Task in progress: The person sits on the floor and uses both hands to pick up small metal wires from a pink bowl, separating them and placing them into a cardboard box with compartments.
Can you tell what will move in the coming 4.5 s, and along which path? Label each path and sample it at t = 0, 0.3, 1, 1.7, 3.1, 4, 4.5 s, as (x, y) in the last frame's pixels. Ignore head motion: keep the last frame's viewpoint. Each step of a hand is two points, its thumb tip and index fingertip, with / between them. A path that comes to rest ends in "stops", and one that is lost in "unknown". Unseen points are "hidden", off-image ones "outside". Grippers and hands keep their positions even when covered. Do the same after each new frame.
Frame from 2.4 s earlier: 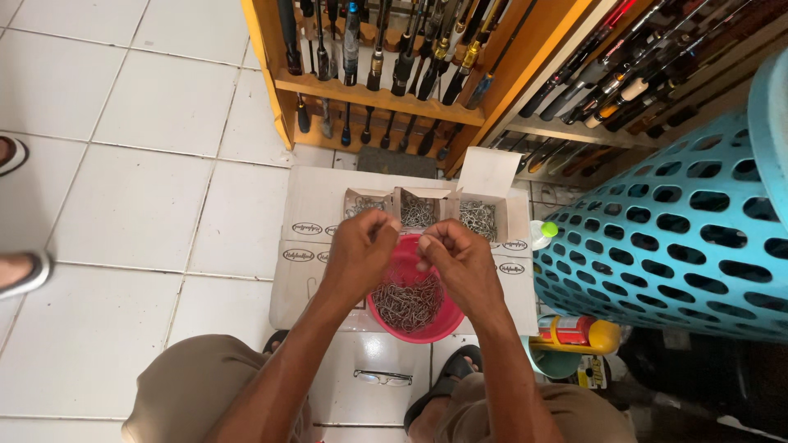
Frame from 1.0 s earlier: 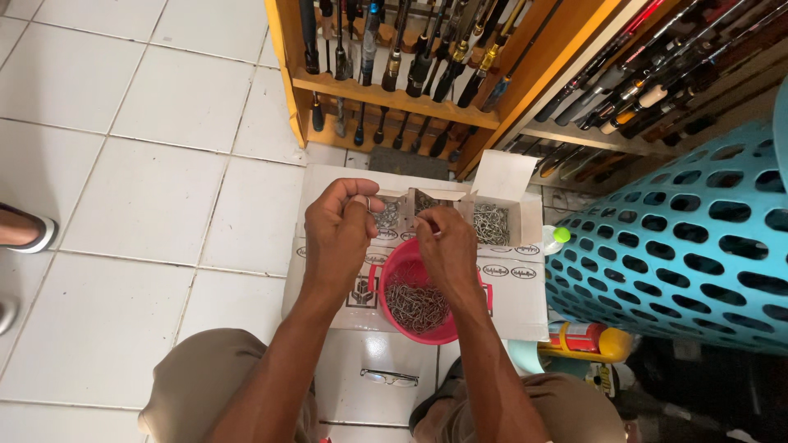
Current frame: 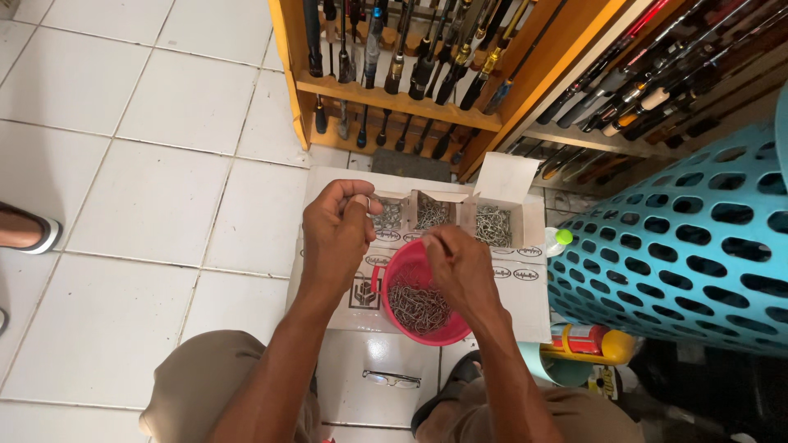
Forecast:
silver fishing hook: (367, 201) (371, 206) (373, 212) (366, 211) (375, 184) stops
left hand: (359, 202)/(374, 194) (365, 201)/(380, 199) (360, 191)/(384, 203) (357, 190)/(379, 203) (352, 179)/(374, 189) stops
right hand: (431, 241)/(422, 239) (414, 299)/(420, 293) (422, 293)/(423, 299) (421, 283)/(426, 292) (387, 224)/(386, 221) (379, 221)/(389, 224) (381, 220)/(393, 225)

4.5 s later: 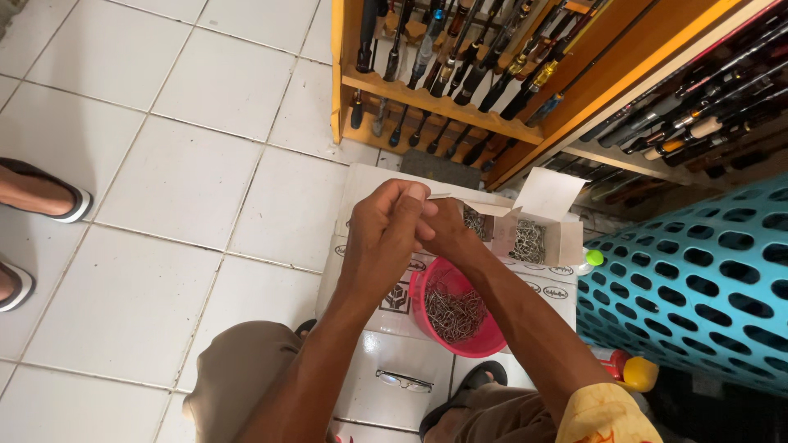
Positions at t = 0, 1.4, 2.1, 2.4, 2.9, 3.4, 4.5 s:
right hand: (413, 223)/(424, 229) (419, 220)/(425, 221) (416, 216)/(420, 227) (427, 209)/(423, 223) (438, 227)/(439, 227) (425, 226)/(431, 229) (427, 219)/(434, 224)

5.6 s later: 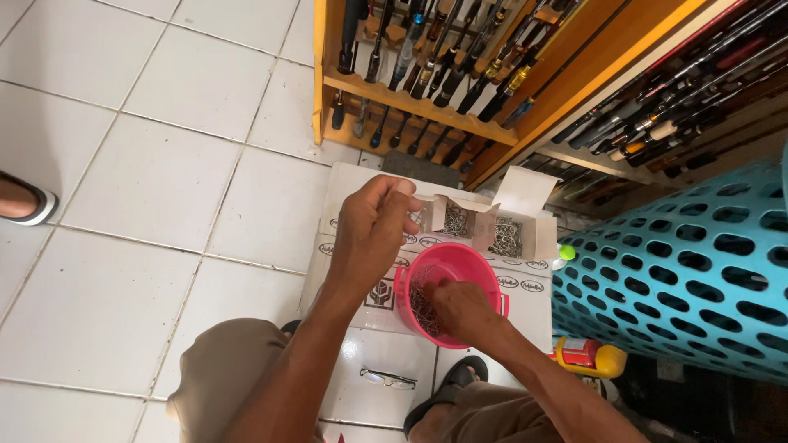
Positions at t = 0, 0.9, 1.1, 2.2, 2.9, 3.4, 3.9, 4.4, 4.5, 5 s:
silver fishing hook: (416, 201) (443, 243) (451, 258) (402, 213) (400, 210) (412, 217) (422, 225) (451, 261) stops
small metal hook: hidden (465, 283) (460, 281) (461, 235) hidden hidden hidden hidden hidden hidden
left hand: (404, 186)/(417, 196) (448, 219)/(455, 236) (458, 230)/(462, 252) (397, 220)/(419, 204) (395, 218)/(421, 204) (405, 219)/(426, 210) (413, 222)/(429, 221) (450, 259)/(461, 259) (454, 268)/(463, 263) (454, 266)/(462, 259)
right hand: (441, 307)/(444, 304) (482, 282)/(469, 275) (469, 277)/(459, 261) (466, 237)/(458, 227) (443, 280)/(435, 278) (433, 295)/(436, 298) (462, 281)/(445, 275) (487, 264)/(478, 245) (484, 263)/(475, 245) (476, 280)/(464, 266)

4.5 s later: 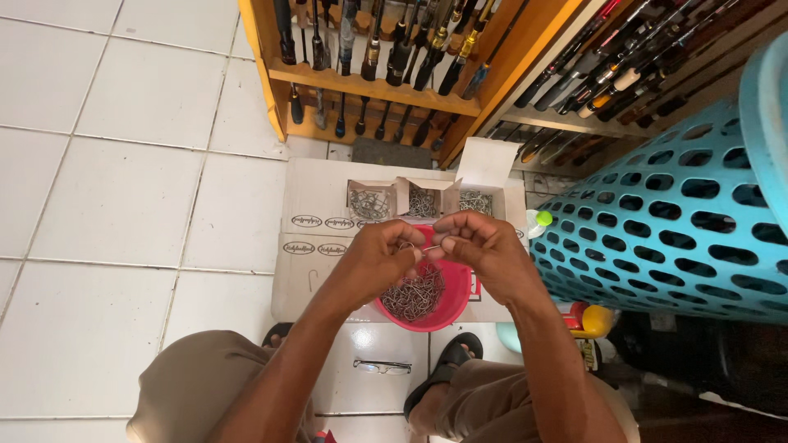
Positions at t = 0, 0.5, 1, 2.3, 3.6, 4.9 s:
silver fishing hook: (410, 247) (414, 248) (415, 245) (411, 247) (378, 224) (395, 231)
left hand: (413, 254)/(424, 246) (415, 251)/(424, 243) (417, 248)/(424, 239) (408, 211)/(423, 243) (374, 197)/(388, 210) (391, 214)/(403, 229)
right hand: (444, 244)/(434, 226) (439, 262)/(426, 250) (425, 258)/(421, 249) (427, 252)/(422, 253) (433, 221)/(422, 219) (426, 253)/(422, 250)

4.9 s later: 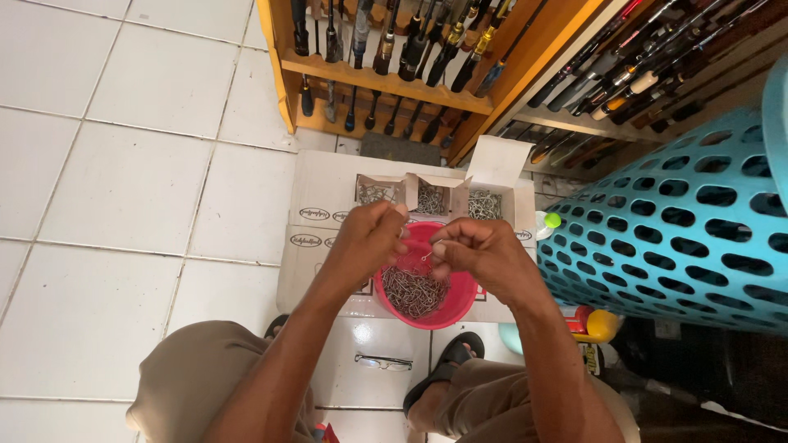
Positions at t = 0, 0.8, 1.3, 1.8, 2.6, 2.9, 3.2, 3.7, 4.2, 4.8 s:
small white cardboard box of silver hooks: (379, 192) (379, 192) (379, 192) (379, 192) (370, 208) (360, 207) (358, 212) (357, 210) (363, 202) (377, 205)
silver fishing hook: (404, 228) (409, 237) (360, 179) hidden hidden hidden hidden hidden hidden hidden
small metal hook: (427, 256) (424, 240) (409, 209) hidden hidden hidden hidden hidden hidden hidden
left hand: (400, 211)/(412, 226) (413, 247)/(424, 232) (351, 176)/(364, 178) (337, 174)/(352, 173) (328, 174)/(343, 174) (329, 190)/(324, 190) (341, 207)/(332, 201) (335, 202)/(340, 217) (336, 197)/(340, 203) (353, 196)/(358, 199)
right hand: (434, 251)/(431, 248) (421, 247)/(420, 244) (412, 213)/(405, 208) (394, 193)/(395, 181) (381, 184)/(381, 181) (379, 181)/(369, 175) (375, 179)/(365, 174) (380, 179)/(374, 175) (434, 189)/(428, 158) (433, 180)/(429, 173)

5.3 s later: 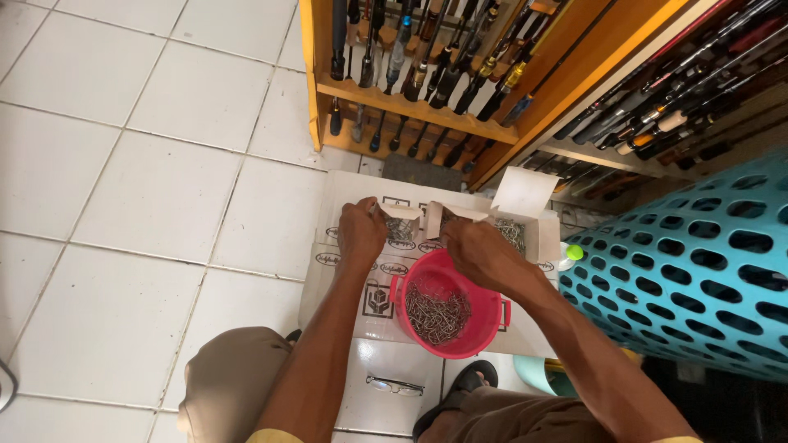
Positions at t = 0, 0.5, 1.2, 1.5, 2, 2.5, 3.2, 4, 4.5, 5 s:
left hand: (378, 210)/(373, 204) (379, 211)/(382, 205) (376, 208)/(380, 204) (377, 206)/(378, 203) (383, 207)/(385, 204) (386, 206)/(380, 202) (398, 205)/(390, 188) (371, 222)/(358, 216) (371, 229)/(357, 222) (372, 231)/(366, 228)
right hand: (447, 242)/(445, 245) (453, 233)/(433, 225) (439, 232)/(422, 223) (441, 229)/(426, 225) (439, 226)/(432, 227) (464, 237)/(451, 240) (439, 310)/(443, 308) (435, 309)/(434, 306) (429, 305)/(429, 307) (429, 307)/(429, 308)

